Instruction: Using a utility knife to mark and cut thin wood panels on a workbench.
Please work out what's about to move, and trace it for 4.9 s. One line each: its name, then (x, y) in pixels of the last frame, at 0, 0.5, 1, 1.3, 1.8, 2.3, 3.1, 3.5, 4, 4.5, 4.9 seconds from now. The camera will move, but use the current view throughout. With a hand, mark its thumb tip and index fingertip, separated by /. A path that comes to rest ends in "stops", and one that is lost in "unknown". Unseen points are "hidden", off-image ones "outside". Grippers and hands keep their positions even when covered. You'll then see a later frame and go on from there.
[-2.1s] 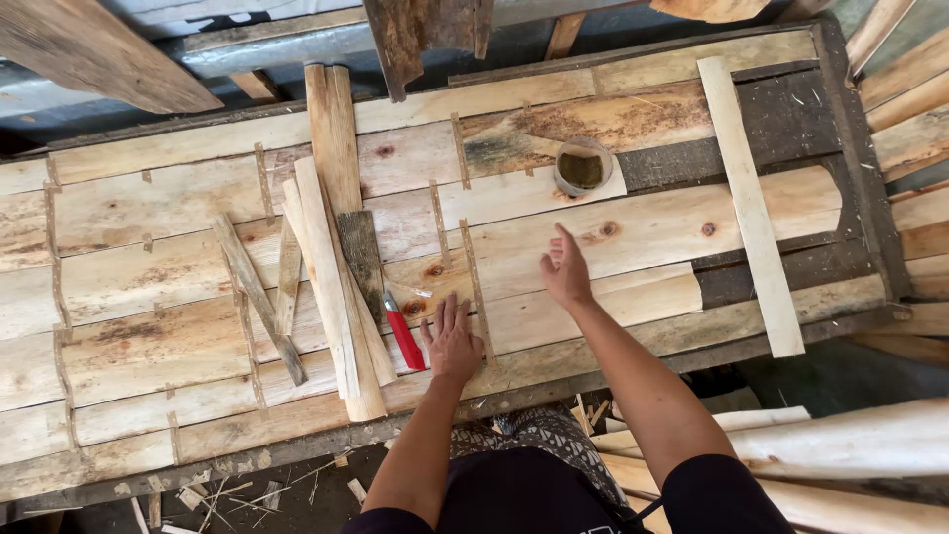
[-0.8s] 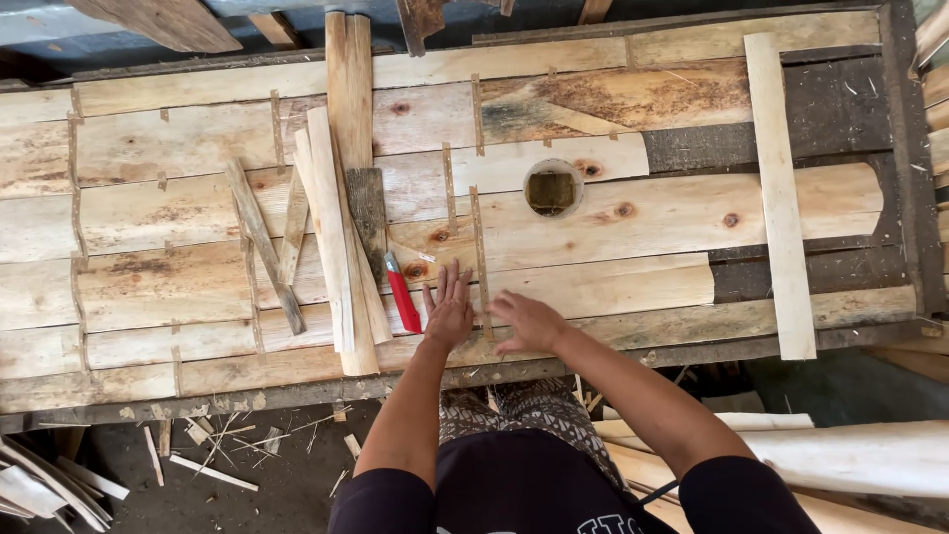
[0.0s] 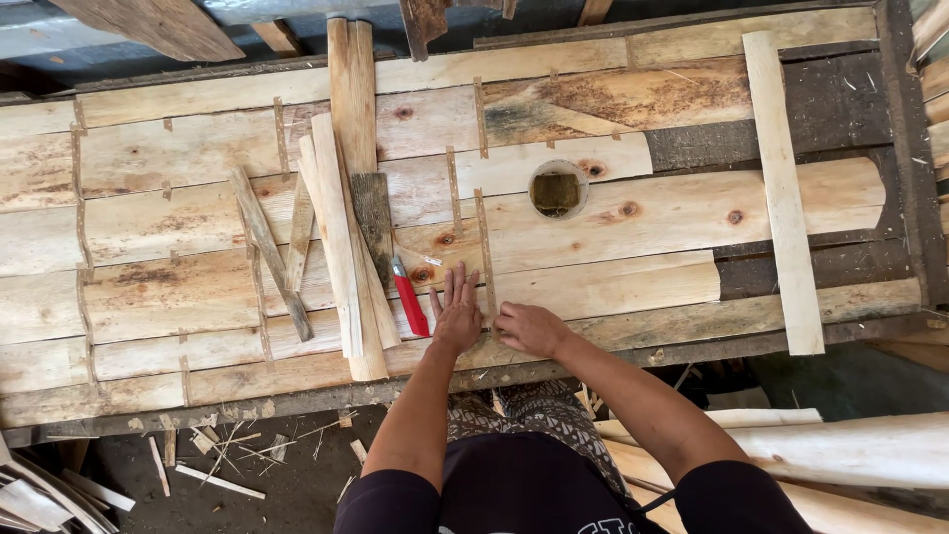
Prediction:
clear plastic cup with sponge: (558, 190) (558, 190) (558, 190) (558, 190) (547, 202) (544, 201) (547, 206) (546, 200) (565, 205) stops
brown paper tape strip: (492, 304) (494, 268) (497, 244) stops
right hand: (504, 345)/(502, 325) (504, 249)/(505, 250) (507, 231)/(508, 225) (527, 226)/(534, 209) (526, 232)/(546, 195) (515, 233)/(540, 204) (511, 281)/(492, 250) (518, 239)/(534, 212) (544, 233)/(561, 197) (507, 258)/(504, 237) (504, 267)/(498, 235)

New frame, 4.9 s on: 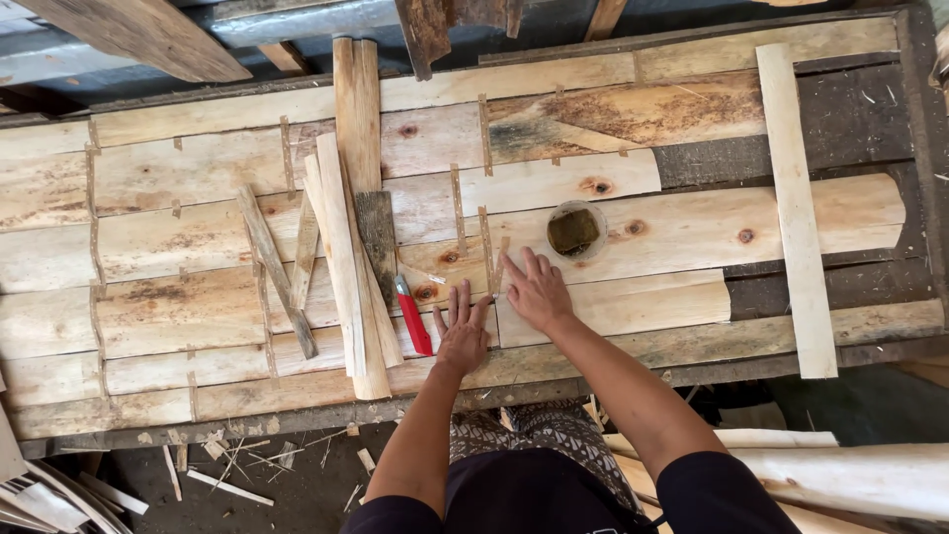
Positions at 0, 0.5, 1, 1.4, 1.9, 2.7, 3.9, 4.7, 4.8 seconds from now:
right hand: (509, 288)/(503, 256) (536, 260)/(564, 223) (524, 269)/(522, 247) (502, 283)/(501, 250) (509, 265)/(517, 236) (506, 286)/(505, 253) (533, 259)/(550, 233) (505, 299)/(498, 268) (505, 290)/(504, 258)

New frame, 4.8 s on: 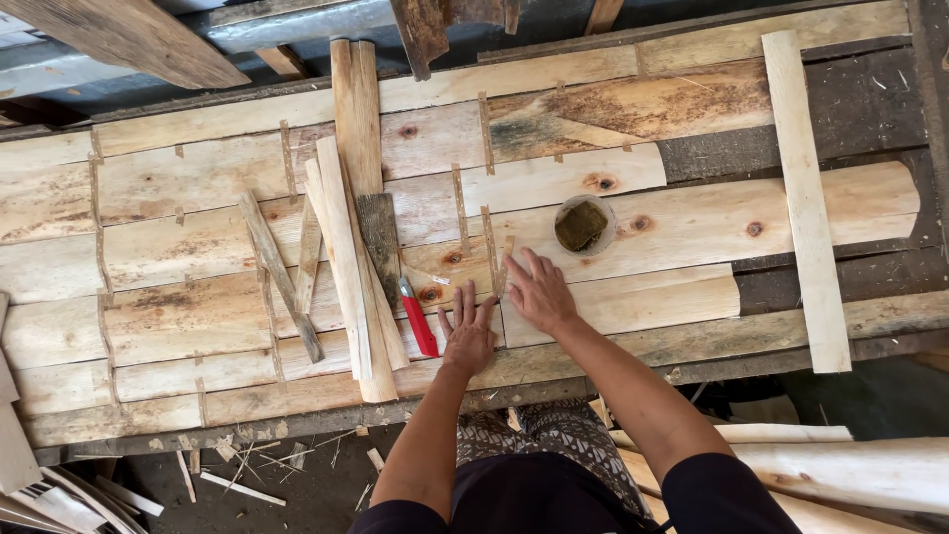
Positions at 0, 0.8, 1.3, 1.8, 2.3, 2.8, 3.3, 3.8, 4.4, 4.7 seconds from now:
brown paper tape strip: (504, 261) (504, 261) (504, 261) (504, 264) (504, 263) (503, 261) (499, 277) (501, 268) (498, 296) (500, 318)
right hand: (508, 289)/(506, 257) (550, 256)/(580, 221) (508, 297)/(506, 263) (504, 277)/(510, 241) (515, 261)/(523, 228) (510, 261)/(523, 256) (503, 286)/(520, 258) (501, 290)/(519, 255) stops

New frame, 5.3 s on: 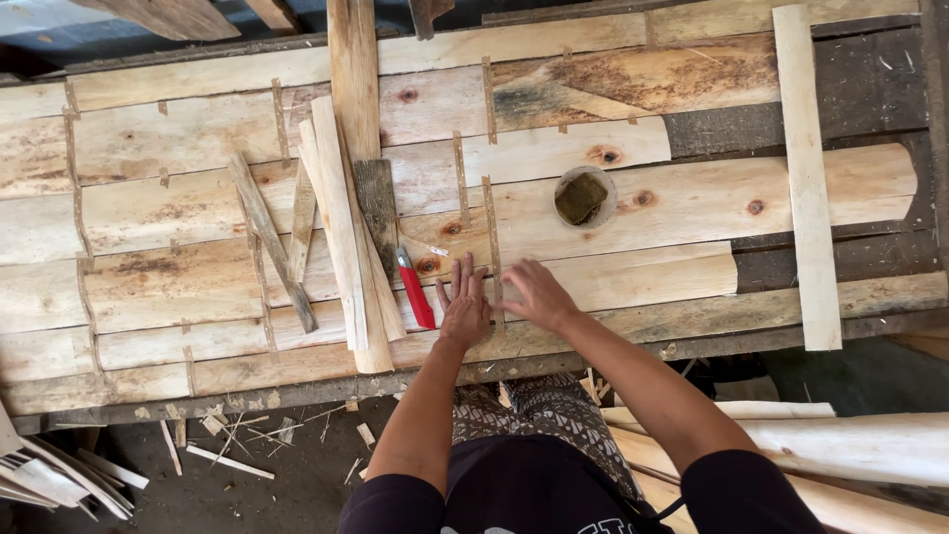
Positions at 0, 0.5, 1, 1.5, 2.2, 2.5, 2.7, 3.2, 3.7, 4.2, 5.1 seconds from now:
right hand: (498, 303)/(507, 276) (506, 344)/(508, 332) (504, 341)/(510, 332) (511, 340)/(515, 333) (509, 339)/(510, 335) (509, 339)/(511, 335) (509, 339)/(512, 335) (508, 339)/(511, 332) (499, 337)/(513, 330) (501, 255)/(517, 279) (488, 275)/(518, 279)

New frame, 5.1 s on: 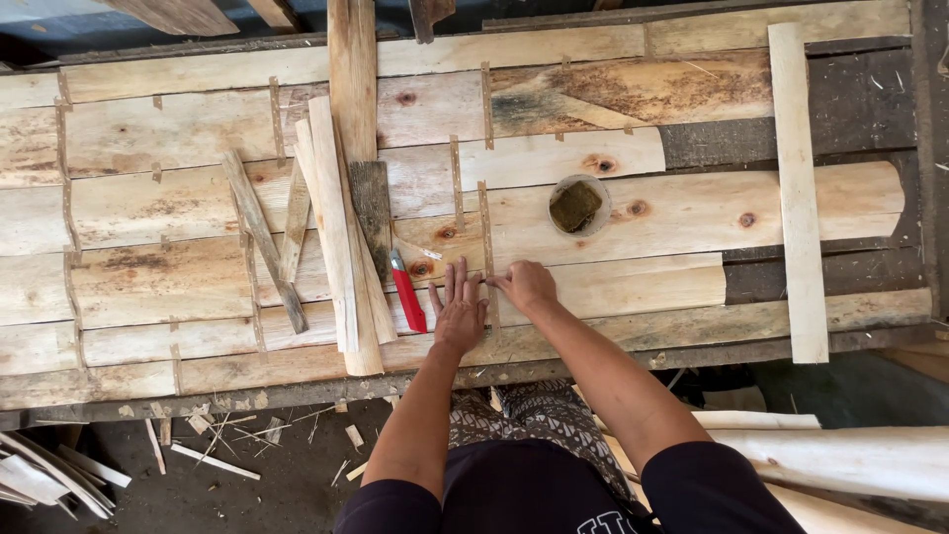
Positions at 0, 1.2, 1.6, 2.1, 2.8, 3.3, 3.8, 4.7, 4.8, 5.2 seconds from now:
right hand: (483, 284)/(514, 289) (488, 292)/(509, 291) (488, 293)/(507, 286) (496, 300)/(510, 297) (496, 311)/(517, 293) (500, 324)/(514, 283) (504, 344)/(509, 294) (497, 322)/(511, 299) stops

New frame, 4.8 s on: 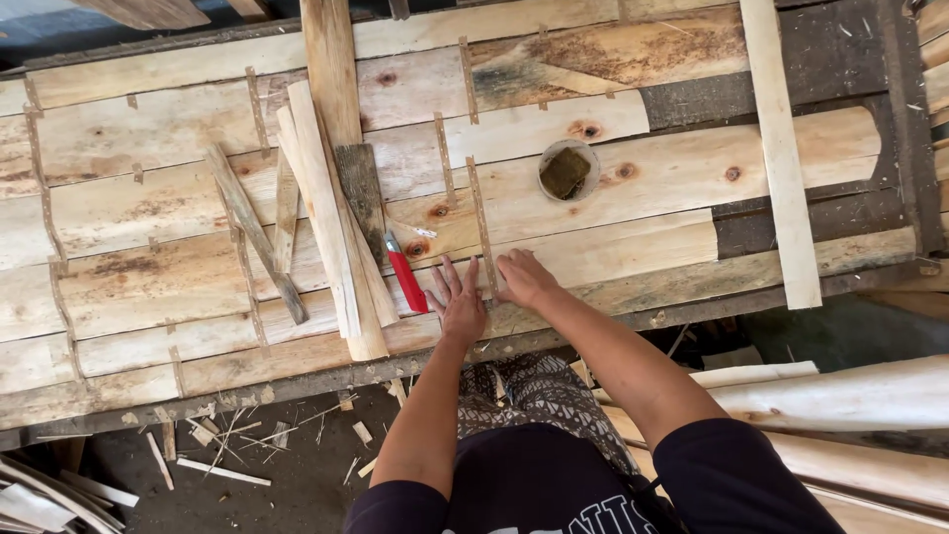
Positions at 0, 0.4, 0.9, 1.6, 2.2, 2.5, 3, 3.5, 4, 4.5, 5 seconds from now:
clear plastic cup with sponge: (568, 171) (568, 171) (558, 183) (550, 191) stops
left hand: (476, 297)/(473, 259) (482, 294)/(472, 259) (483, 293)/(471, 259) (484, 293)/(471, 260) (484, 293)/(472, 258) (483, 296)/(472, 258) (485, 295)/(472, 259) (485, 294)/(472, 258) (484, 295)/(472, 258) (483, 294)/(472, 258) (495, 311)/(470, 259)
right hand: (497, 302)/(504, 272) (497, 295)/(508, 277) (543, 222)/(553, 206) (526, 235)/(543, 203) (501, 322)/(497, 297) (498, 308)/(494, 293) (519, 334)/(500, 311) (512, 336)/(493, 308) (506, 302)/(506, 289) (503, 313)/(509, 289) (500, 312)/(507, 287)

